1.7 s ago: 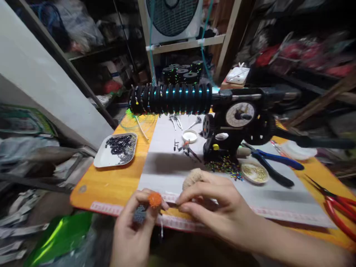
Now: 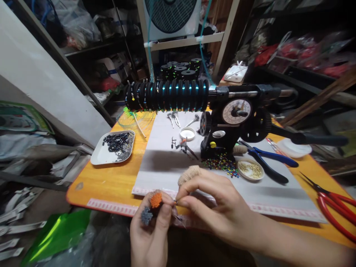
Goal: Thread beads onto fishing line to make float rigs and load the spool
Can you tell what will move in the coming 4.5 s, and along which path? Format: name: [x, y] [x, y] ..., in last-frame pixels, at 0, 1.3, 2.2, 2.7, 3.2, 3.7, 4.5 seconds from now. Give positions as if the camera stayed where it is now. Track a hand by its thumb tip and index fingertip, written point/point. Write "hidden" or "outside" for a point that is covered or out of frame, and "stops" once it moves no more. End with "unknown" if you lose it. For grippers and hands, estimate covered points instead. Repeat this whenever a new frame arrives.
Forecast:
orange stopper bead bundle on wires: [156, 200] [125, 218] [113, 171] stops
gray stopper bead bundle on wires: [146, 216] [115, 224] [105, 191] [168, 198] [150, 199] [141, 205] [139, 219]
left hand: [168, 200]/[164, 200] [138, 215]/[140, 221] [125, 192]/[125, 189] [178, 197]/[178, 205] [162, 197]/[164, 211] [149, 202]/[155, 216] [150, 211]/[151, 217]
right hand: [183, 200]/[182, 204] [188, 203]/[182, 209] [180, 200]/[176, 204] [179, 197]/[173, 197] [181, 199]/[176, 202] [180, 200]/[177, 205] [180, 201]/[175, 206]

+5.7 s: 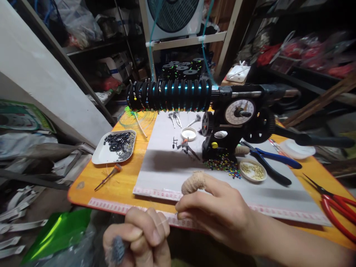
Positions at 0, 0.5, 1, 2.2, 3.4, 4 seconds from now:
gray stopper bead bundle on wires: [118, 248] [115, 245] [113, 243] [151, 202] [151, 201] [160, 201]
right hand: [184, 209]/[181, 215] [183, 249]/[169, 239] [190, 203]/[185, 208] [185, 192]/[181, 199] [182, 211]/[178, 201] [182, 206]/[176, 208]

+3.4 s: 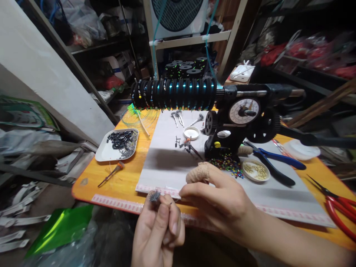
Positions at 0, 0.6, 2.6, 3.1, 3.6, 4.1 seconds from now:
gray stopper bead bundle on wires: [155, 198] [163, 198] [142, 209] [76, 177] [104, 139] [102, 137]
left hand: [168, 201]/[169, 212] [176, 202]/[178, 204] [159, 206]/[162, 213] [93, 163]/[93, 168] [113, 143]/[109, 142] [112, 149]/[113, 146]
right hand: [184, 208]/[181, 198] [185, 203]/[180, 205] [185, 218]/[177, 215] [195, 200]/[191, 204] [191, 196]/[186, 201] [188, 203]/[182, 206]

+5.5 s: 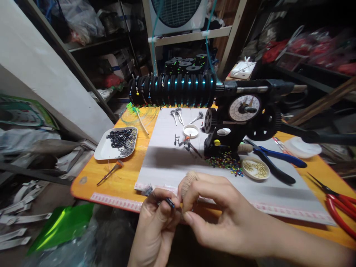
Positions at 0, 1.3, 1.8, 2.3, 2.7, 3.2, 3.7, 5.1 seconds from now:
gray stopper bead bundle on wires: [147, 191] [159, 213] [152, 205] [145, 197] [167, 198] [158, 198] [152, 198] [145, 224]
small black float seat with swivel: [171, 203] hidden hidden [159, 209] hidden hidden hidden hidden
left hand: [172, 200]/[168, 198] [183, 209]/[184, 224] unknown
right hand: [188, 216]/[192, 223] [185, 216]/[184, 214] [213, 170]/[191, 152] [183, 216]/[176, 220] [180, 198]/[173, 200] [183, 200]/[178, 206] [183, 206]/[175, 206] [186, 205]/[182, 213]

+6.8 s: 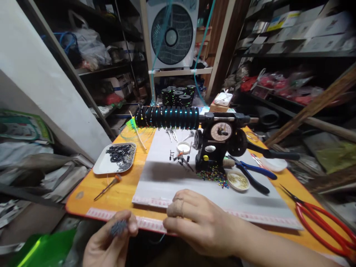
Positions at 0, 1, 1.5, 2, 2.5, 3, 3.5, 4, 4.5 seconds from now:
gray stopper bead bundle on wires: [118, 228] hidden hidden hidden [112, 157] stops
small gray rig sleeve: hidden hidden hidden hidden hidden [170, 211] [177, 213] stops
left hand: [127, 225]/[121, 221] [123, 164]/[124, 167] [123, 166]/[124, 168] [125, 162]/[125, 164] [137, 175]/[138, 176] [172, 208]/[164, 207] [184, 210]/[165, 209] [185, 209]/[166, 207] [185, 209]/[167, 205]

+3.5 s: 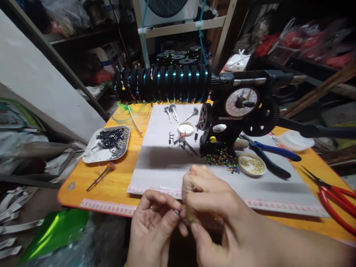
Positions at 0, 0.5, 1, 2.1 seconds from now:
right hand: [199, 221]/[201, 236] [201, 224]/[205, 238] [201, 222]/[205, 235] [201, 225]/[208, 233]

